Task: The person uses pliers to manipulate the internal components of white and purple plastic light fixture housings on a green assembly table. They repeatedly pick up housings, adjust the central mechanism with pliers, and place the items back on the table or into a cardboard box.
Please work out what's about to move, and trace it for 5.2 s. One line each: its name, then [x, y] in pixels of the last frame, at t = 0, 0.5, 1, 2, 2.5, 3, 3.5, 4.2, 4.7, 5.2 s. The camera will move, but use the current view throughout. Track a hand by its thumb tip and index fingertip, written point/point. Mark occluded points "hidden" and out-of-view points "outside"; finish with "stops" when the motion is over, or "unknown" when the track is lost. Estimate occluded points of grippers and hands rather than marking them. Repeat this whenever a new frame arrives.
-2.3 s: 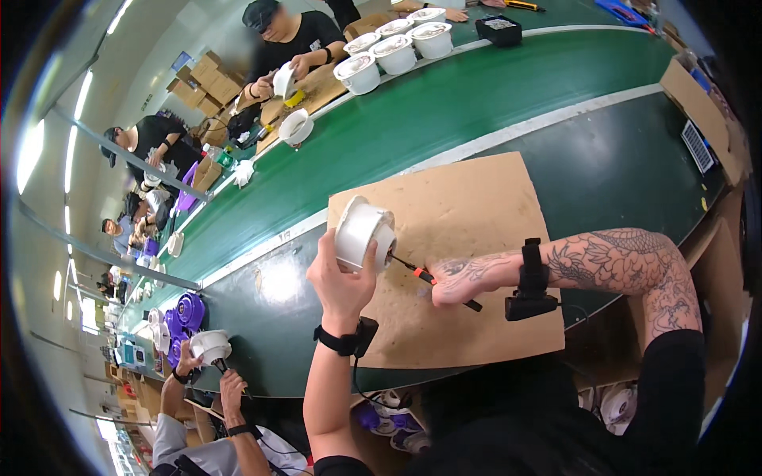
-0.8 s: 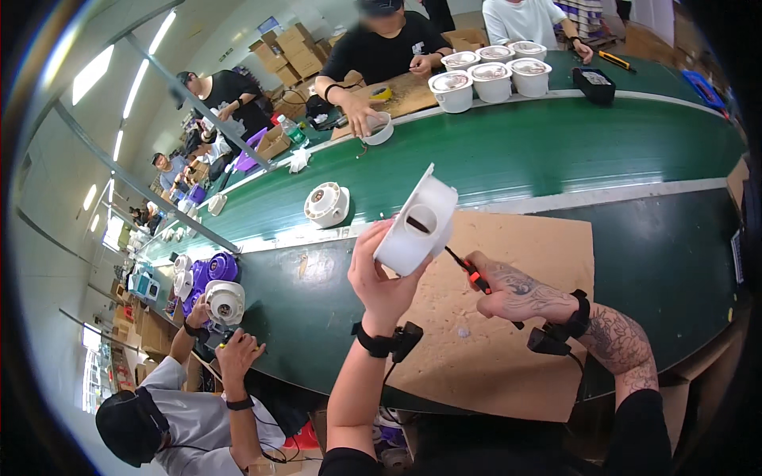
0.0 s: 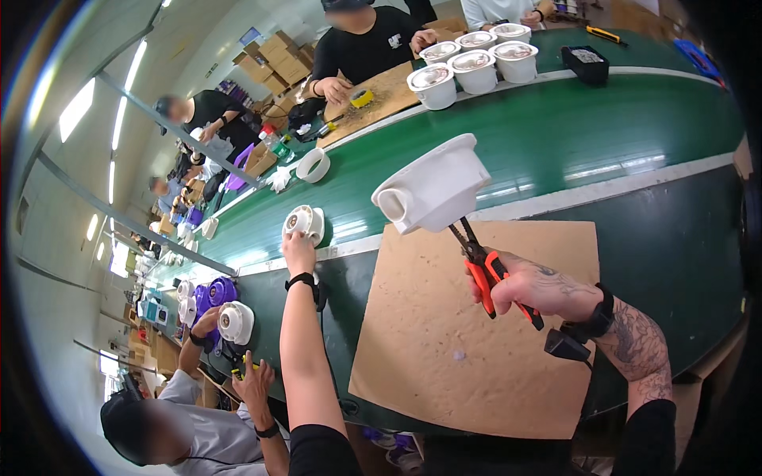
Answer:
red-handled pliers: [481, 262] [472, 270] [455, 286] [444, 308] [451, 317] [461, 308] [479, 298] [458, 300] [494, 291] [532, 341]
white plastic housing: [433, 187] [420, 189] [392, 232] [368, 237] [385, 248] [398, 244] [399, 240] [411, 234] [460, 234] [463, 218]
white plastic housing: [304, 225] [337, 232] [370, 263] stops
small copper-coil motor with wire: hidden hidden hidden hidden hidden hidden hidden hidden [470, 266] [468, 225]
small copper-coil motor with wire: [293, 221] [322, 226] hidden hidden hidden hidden hidden hidden [360, 257] [360, 257]
left hand: [310, 242]/[303, 235] [342, 263]/[336, 254] [390, 267]/[347, 221] [374, 276]/[320, 246] [394, 279]/[340, 262] [414, 277]/[356, 254] [412, 280]/[353, 253] [425, 241]/[375, 232] [471, 230]/[429, 227] [468, 192]/[429, 197]
right hand: [497, 304]/[475, 281] [491, 314]/[478, 296] [473, 314]/[465, 294] [467, 343]/[447, 335] [495, 352]/[439, 339] [500, 349]/[454, 333] [497, 339]/[469, 313] [459, 328]/[455, 322] [494, 320]/[496, 327] [536, 361]/[533, 350]

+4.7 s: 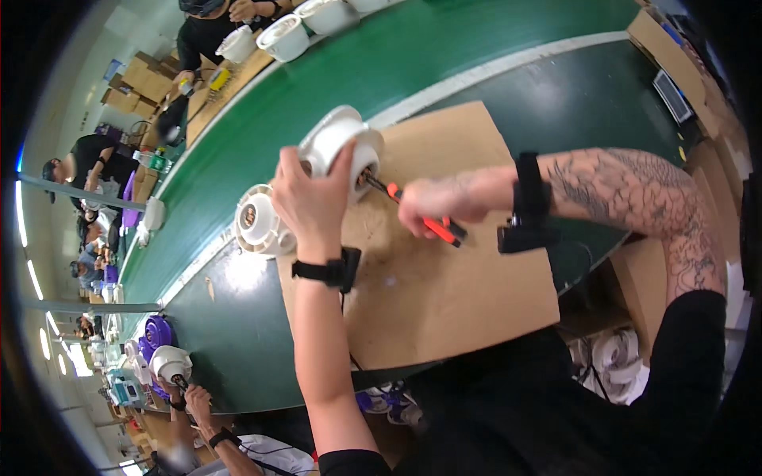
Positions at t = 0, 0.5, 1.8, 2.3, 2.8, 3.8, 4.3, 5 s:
red-handled pliers: [399, 195] [464, 233] [415, 149] [426, 146] [535, 216] [462, 172] [453, 184] [451, 178]
white plastic housing: [342, 151] [327, 162] [316, 176] [326, 164] [369, 141] [335, 93] [296, 122] [296, 122]
small copper-coil motor with wire: [363, 178] [357, 130] [397, 132] [403, 129] [481, 181] [360, 154] [300, 136] hidden
left hand: [351, 141]/[306, 155] [336, 107]/[301, 130] [371, 110]/[327, 131] [387, 105]/[341, 124] [366, 90]/[335, 115] [372, 143]/[366, 129] [334, 126]/[328, 124] [468, 243]/[487, 227]
right hand: [411, 225]/[418, 233] [477, 252]/[470, 243] [428, 179]/[439, 172] [445, 175]/[462, 172] [553, 242]/[558, 233] [500, 184]/[456, 205] [484, 203]/[455, 216] [488, 190]/[452, 205]

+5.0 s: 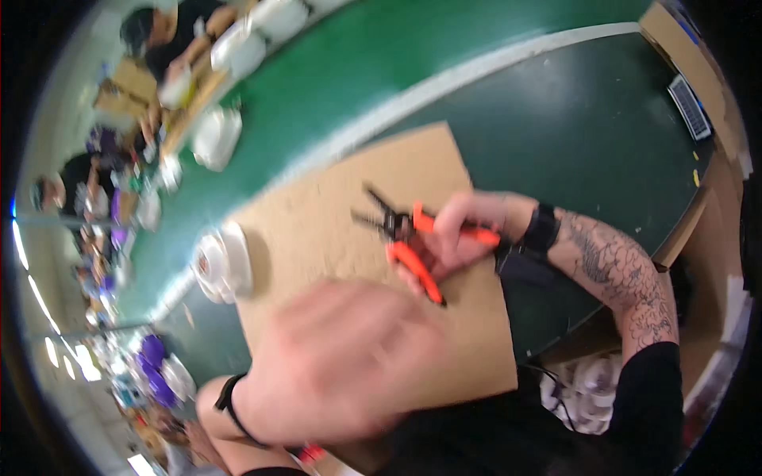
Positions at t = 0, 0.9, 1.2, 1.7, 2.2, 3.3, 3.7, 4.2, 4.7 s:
red-handled pliers: [401, 227] [391, 237] [439, 228] [442, 236] [415, 254] [394, 269] [430, 253] [350, 309] [302, 332]
white plastic housing: [221, 263] [221, 263] [221, 263] [221, 263] [217, 277] [254, 260] [263, 259] [236, 285] [215, 315]
small copper-coil motor with wire: [202, 264] [202, 264] [202, 264] [202, 264] [195, 277] [243, 262] [262, 260] [245, 294] [232, 326]
left hand: [391, 342]/[412, 330] outside/[369, 468] outside/[450, 470] outside [232, 298]/[191, 281] [253, 287]/[234, 275] [248, 285]/[198, 267] [215, 302]/[197, 283] [201, 335]/[178, 322]
right hand: [446, 243]/[402, 260] [435, 253]/[399, 279] [488, 251]/[422, 269] [460, 270]/[398, 292] [476, 273]/[409, 291] [397, 287]/[398, 275] [424, 280]/[416, 269] [369, 353]/[354, 330] [322, 376]/[331, 350]

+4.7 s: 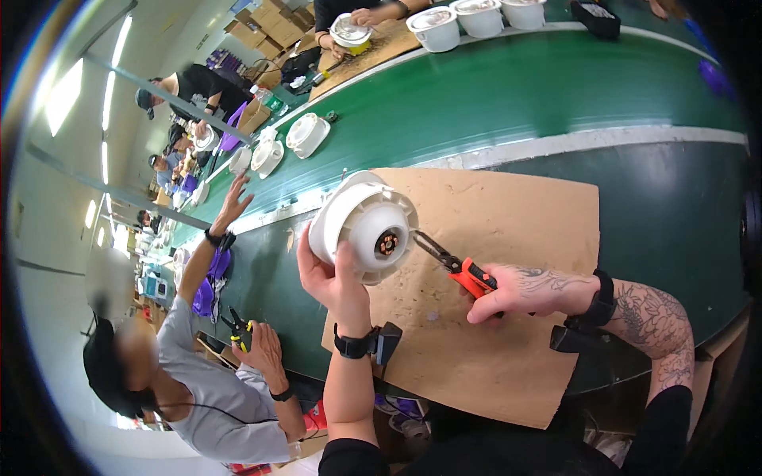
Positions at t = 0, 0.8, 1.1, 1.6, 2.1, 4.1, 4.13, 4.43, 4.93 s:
red-handled pliers: [464, 273] [455, 281] [454, 284] [453, 284] [454, 284] [474, 299] [472, 298] [487, 249] [500, 219]
white plastic housing: [366, 230] [367, 225] [371, 226] [381, 227] [389, 228] [296, 221] [300, 221] [406, 224] [391, 115]
small copper-coil motor with wire: [387, 244] [400, 243] [408, 248] [412, 250] [419, 253] [426, 269] [420, 273] [447, 226] [436, 224]
left hand: [343, 240]/[314, 220] [347, 250]/[303, 226] [356, 258]/[305, 235] [356, 245]/[318, 220] [370, 244]/[332, 214] [304, 226]/[280, 226] [281, 226]/[267, 227] [371, 208]/[370, 203] [449, 238]/[439, 221]
right hand: [471, 319]/[477, 302] [468, 322]/[470, 306] [467, 323]/[473, 307] [453, 309]/[476, 316] [448, 307]/[474, 320] [484, 324]/[485, 322] [485, 329]/[486, 323] [522, 265]/[492, 285] [547, 233]/[501, 263]

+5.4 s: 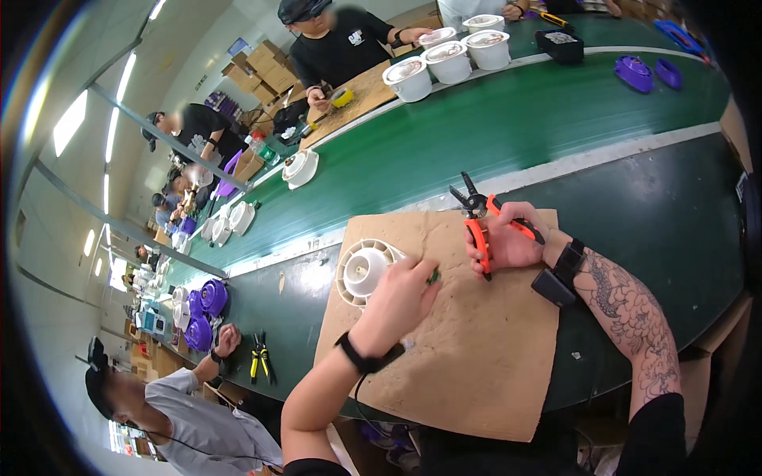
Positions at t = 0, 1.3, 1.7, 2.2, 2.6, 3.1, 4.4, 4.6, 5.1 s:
red-handled pliers: [477, 207] [470, 213] [508, 199] [658, 447] outside outside [391, 340] [414, 311] [442, 270]
white plastic housing: hidden hidden hidden hidden hidden hidden [363, 299] [386, 297] [376, 292]
small copper-coil motor with wire: [432, 275] [269, 209] stops
left hand: [438, 288]/[436, 268] [403, 230]/[404, 205] [461, 393]/[491, 359] [444, 344]/[473, 311] [441, 340]/[467, 309] [447, 342]/[466, 314] [344, 284]/[357, 263] [357, 293]/[367, 279] [342, 283]/[353, 279]
right hand: [500, 215]/[472, 237] [493, 226]/[472, 248] [506, 218]/[497, 233] [648, 467]/[644, 456] [574, 474]/outside [573, 470]/[567, 474] [414, 372]/[379, 324] [429, 354]/[400, 312] [451, 295]/[474, 291]

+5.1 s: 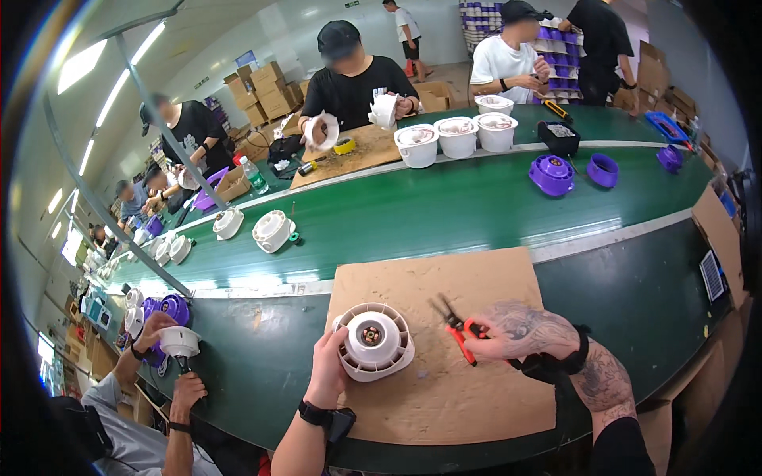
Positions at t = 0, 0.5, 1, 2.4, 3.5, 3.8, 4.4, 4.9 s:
red-handled pliers: [458, 326] [433, 357] [439, 347] [429, 377] [440, 366] [440, 373] [435, 372] [430, 372]
white plastic housing: [374, 342] [358, 336] [355, 331] [359, 334] [375, 331] [368, 331] [374, 333] [376, 332]
left hand: [342, 329]/[352, 326] [330, 324]/[333, 316] [331, 326]/[322, 312] [353, 363]/[305, 336] [373, 352]/[336, 328] [365, 356]/[327, 332] [372, 353]/[338, 329] [372, 349]/[342, 326]
right hand: [468, 346]/[480, 345] [445, 376]/[444, 358] [453, 385]/[448, 366] [436, 405]/[439, 394] [442, 383]/[455, 392] [443, 394]/[461, 397] [436, 390]/[446, 407] [429, 391]/[442, 402]

